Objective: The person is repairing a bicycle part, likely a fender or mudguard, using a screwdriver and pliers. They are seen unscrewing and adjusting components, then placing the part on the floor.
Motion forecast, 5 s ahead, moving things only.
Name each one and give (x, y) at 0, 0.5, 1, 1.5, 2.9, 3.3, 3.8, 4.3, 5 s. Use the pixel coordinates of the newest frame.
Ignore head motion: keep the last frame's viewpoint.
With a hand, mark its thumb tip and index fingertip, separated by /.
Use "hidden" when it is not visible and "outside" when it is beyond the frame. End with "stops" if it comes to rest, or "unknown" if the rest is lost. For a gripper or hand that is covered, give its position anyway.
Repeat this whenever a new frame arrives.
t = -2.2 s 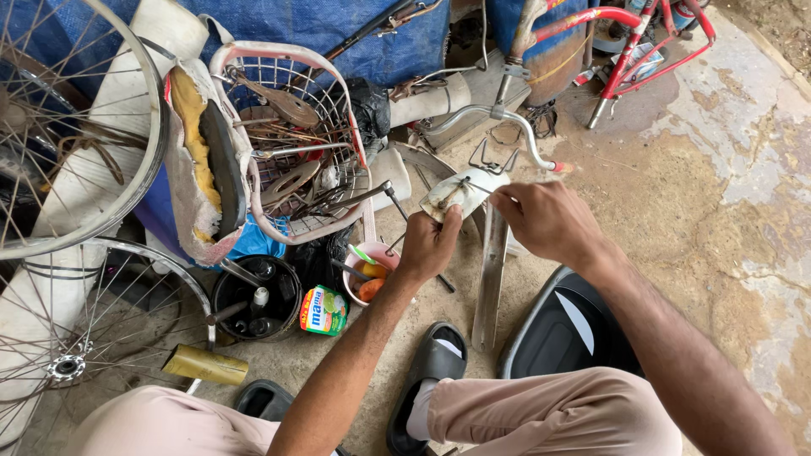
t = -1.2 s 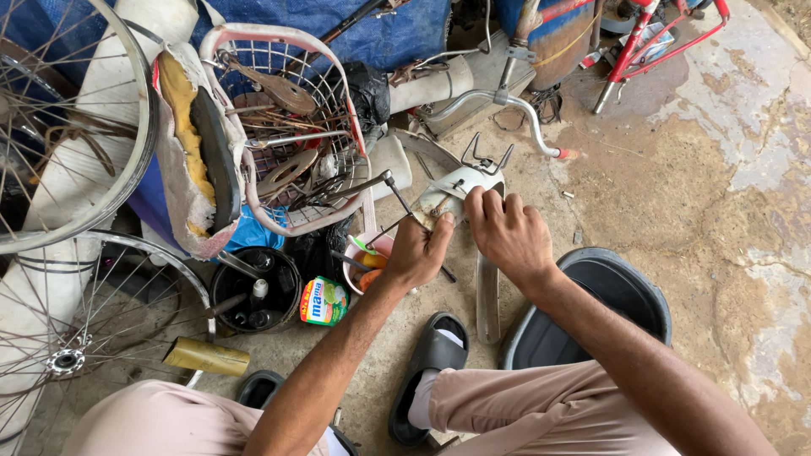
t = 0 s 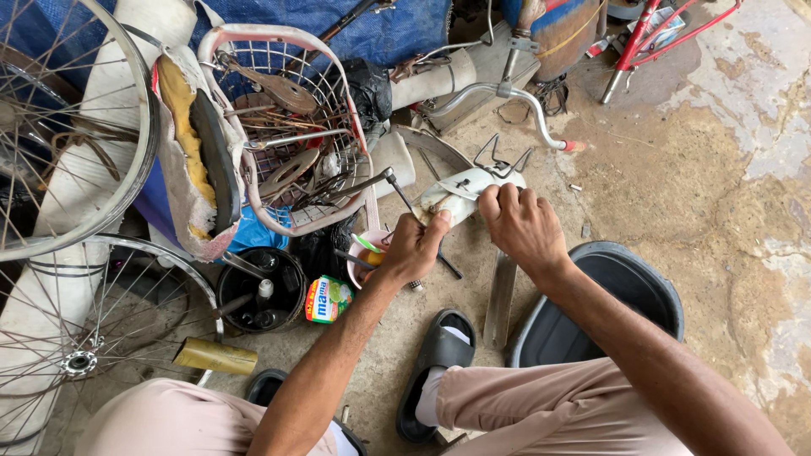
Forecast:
large white bicycle fender: (492, 185) (486, 196) (490, 186) (484, 181) (514, 193) (524, 189) (515, 188) (513, 188) (506, 190)
small red-handled knife: (465, 194) (474, 192) (483, 191) (494, 189) (594, 103) (610, 114) (596, 118) (593, 122) hidden
left hand: (445, 219)/(441, 246) (467, 236)/(472, 238) (443, 225)/(439, 251) (430, 216)/(424, 246) (403, 132)/(411, 137) (412, 121)/(415, 127) (438, 140)/(440, 146) (442, 151)/(421, 131) (520, 172)/(505, 132)
right hand: (500, 205)/(500, 191) (512, 169)/(520, 158) (512, 170)/(513, 165) (476, 201)/(490, 143) (594, 138)/(580, 109) (606, 141)/(597, 115) (591, 137)/(583, 118) (584, 138)/(579, 119) (554, 137)/(560, 110)

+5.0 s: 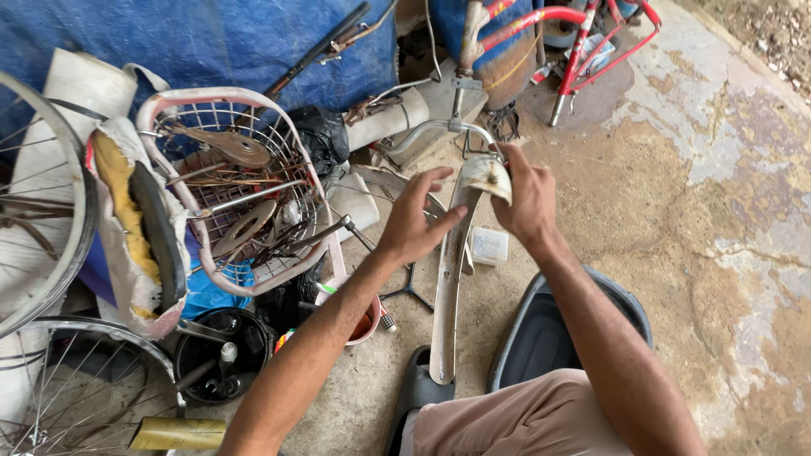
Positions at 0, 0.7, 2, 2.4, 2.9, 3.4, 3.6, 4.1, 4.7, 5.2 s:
large white bicycle fender: (459, 228) (452, 266) (409, 203) (408, 191) (493, 178) (572, 197) (584, 183) (588, 187) (574, 189) (585, 183)
short white fender with wire stay: (393, 182) (393, 182) (393, 182) (393, 182) (393, 182) (393, 182) (393, 182) (393, 182) (393, 182) (440, 168)
small red-handled knife: hidden hidden (463, 330) (463, 323) (462, 314) (461, 304) stops
left hand: (465, 214)/(448, 173) (464, 261)/(408, 216) (424, 291)/(389, 261) (418, 285)/(399, 269) (492, 238)/(469, 217) (494, 226)/(486, 223) (483, 203)/(474, 201) (433, 209)/(424, 211) (421, 225)/(422, 227) (412, 236)/(417, 239)
right hand: (497, 173)/(499, 147) (450, 171)/(455, 170) (450, 301)/(450, 297) (449, 314)/(450, 304) (463, 288)/(456, 281) (539, 237)/(535, 239) (540, 235)/(537, 238) (535, 224)/(529, 229) (512, 227)/(507, 236) (436, 249)/(445, 234)

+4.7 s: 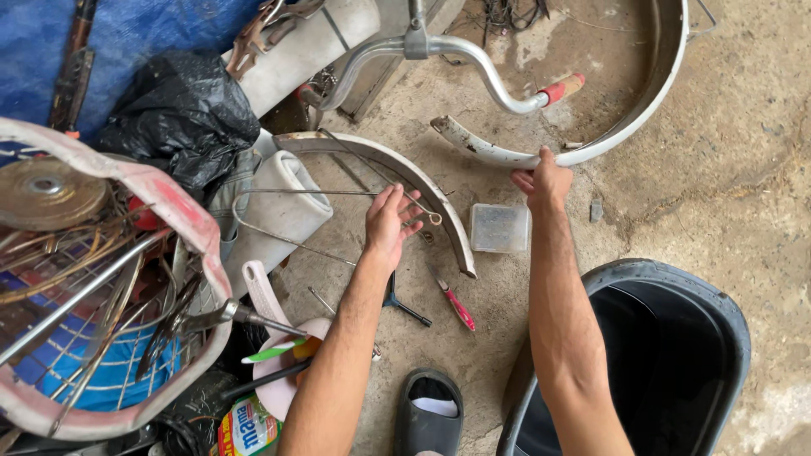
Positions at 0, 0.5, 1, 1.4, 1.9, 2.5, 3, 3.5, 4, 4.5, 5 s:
large white bicycle fender: (656, 95) (680, 96) stops
short white fender with wire stay: (395, 162) (389, 152) (410, 138) (409, 154) (388, 145) (345, 220) (310, 273) (383, 354) (382, 368) (372, 281) (339, 266)
left hand: (398, 187)/(403, 182) (391, 197)/(399, 200) (390, 221)/(403, 216) (375, 238)/(388, 226) (362, 243)/(381, 220) (426, 345)/(387, 233) (412, 348)/(374, 315) (440, 357)/(398, 337) (340, 359)/(356, 247) (369, 254)/(386, 226) (327, 226)/(344, 194)
right hand: (543, 149)/(536, 159) (429, 202)/(443, 174) (461, 199)/(469, 186) (448, 241)/(520, 155) (447, 253)/(490, 197) (437, 306)/(490, 303) (428, 338)/(460, 313) (444, 364)/(432, 250) (440, 258)/(406, 236) (421, 211)/(409, 198) (430, 265)/(430, 261)

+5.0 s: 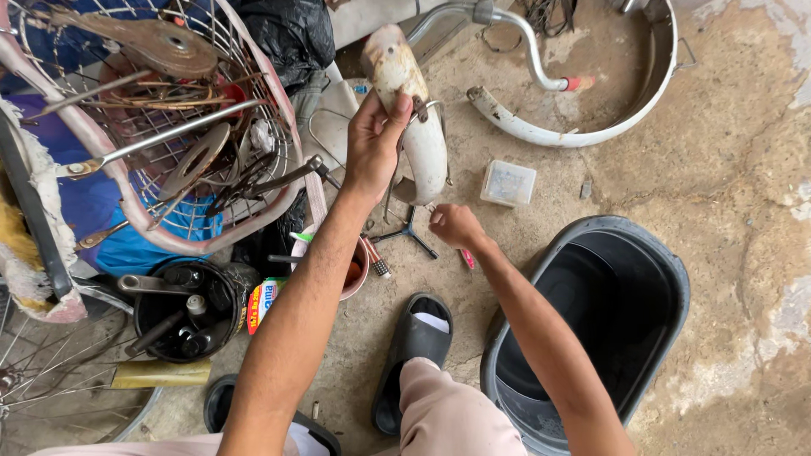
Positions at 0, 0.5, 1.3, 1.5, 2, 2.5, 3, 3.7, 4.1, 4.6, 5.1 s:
short white fender with wire stay: (416, 120) (402, 118) (393, 130) (402, 126) (440, 132) (442, 131) (443, 133) stops
screwdriver with studded handle: (374, 256) (376, 254) (392, 239) (444, 257) (523, 212) (516, 214) (522, 220) (537, 227) (521, 229) (521, 217) (524, 217)
left hand: (403, 101)/(414, 89) (380, 109)/(391, 92) (369, 119)/(377, 99) (382, 112)/(393, 101) (433, 118)/(447, 113) (433, 118)/(442, 128) (436, 120)/(440, 134) (433, 115)/(450, 119) (426, 115)/(436, 122) (432, 116)/(439, 110) (438, 112)/(452, 126)
right hand: (434, 223)/(433, 222) (373, 256)/(376, 239) (399, 249)/(413, 256) (447, 256)/(457, 261) (538, 204)/(527, 171) (535, 204)/(527, 171) (537, 204)/(524, 177) (542, 200)/(522, 183) (514, 208)/(506, 197) (517, 208)/(523, 194) (523, 221)/(524, 187)

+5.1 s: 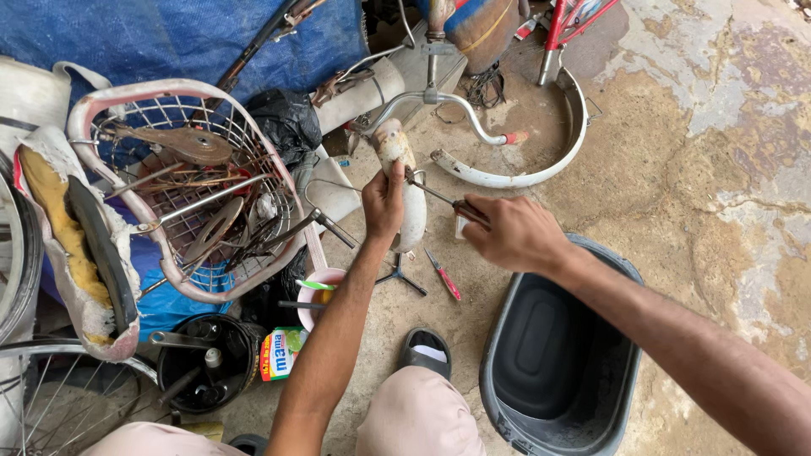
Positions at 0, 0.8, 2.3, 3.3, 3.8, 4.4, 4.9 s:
short white fender with wire stay: (408, 186) (417, 189) (411, 188) (449, 218) (459, 214) (491, 195) (492, 203)
screwdriver with studded handle: (461, 208) (468, 216) (475, 223) (495, 180) (509, 180) (566, 171) (563, 171)
black Y-shaped socket wrench: (395, 272) (395, 272) (395, 272) (395, 272) (393, 269) (395, 247) (408, 218)
left hand: (398, 168)/(411, 178) (414, 173)/(424, 180) (401, 176)/(414, 179) (393, 294)/(398, 281) (397, 289)/(406, 279) (409, 271)/(403, 264) (432, 233)/(435, 225)
right hand: (474, 232)/(471, 210) (491, 233)/(471, 202) (471, 241)/(486, 243) (459, 204)/(486, 183) (474, 200)/(501, 181) (531, 188)/(539, 157) (521, 205)/(522, 168)

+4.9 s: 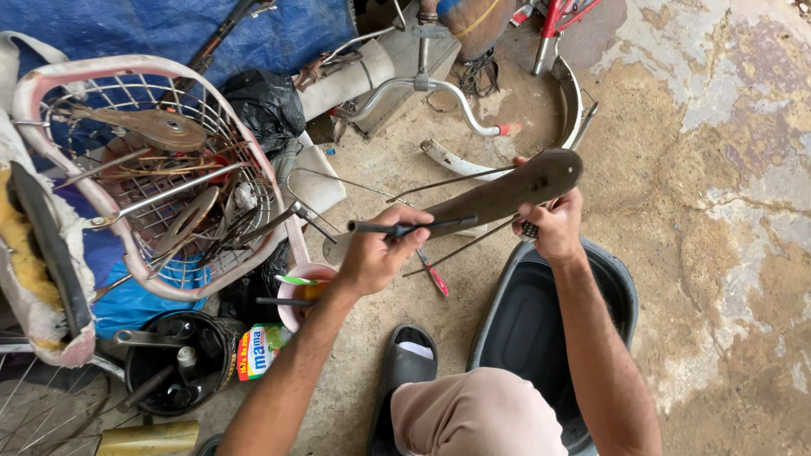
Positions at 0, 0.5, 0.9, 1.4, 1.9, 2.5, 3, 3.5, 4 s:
short white fender with wire stay: (488, 203) (453, 226) (461, 222) (445, 223) (445, 211) (456, 209) (448, 203) (417, 196) (395, 195)
screwdriver with studded handle: (564, 171) (528, 182) (521, 184) (510, 186) (521, 185) (531, 192) (497, 190) (450, 197) (433, 194)
black Y-shaped socket wrench: (400, 231) (409, 230) (408, 242) (387, 232) (399, 232) (411, 228) (379, 203) (364, 206) (351, 198)
left hand: (424, 235)/(427, 226) (447, 219)/(445, 209) (453, 230)/(453, 217) (440, 219)/(438, 212) (456, 212)/(425, 196) (460, 209)/(402, 170) (439, 200)/(418, 181) (431, 212)/(418, 194) (413, 206)/(404, 185)
right hand: (519, 206)/(521, 166) (484, 226)/(482, 182) (480, 229)/(478, 183) (465, 219)/(481, 175) (475, 216)/(486, 168) (486, 221)/(502, 176) (452, 216)/(471, 183) (416, 218)/(435, 186) (404, 224)/(416, 190)

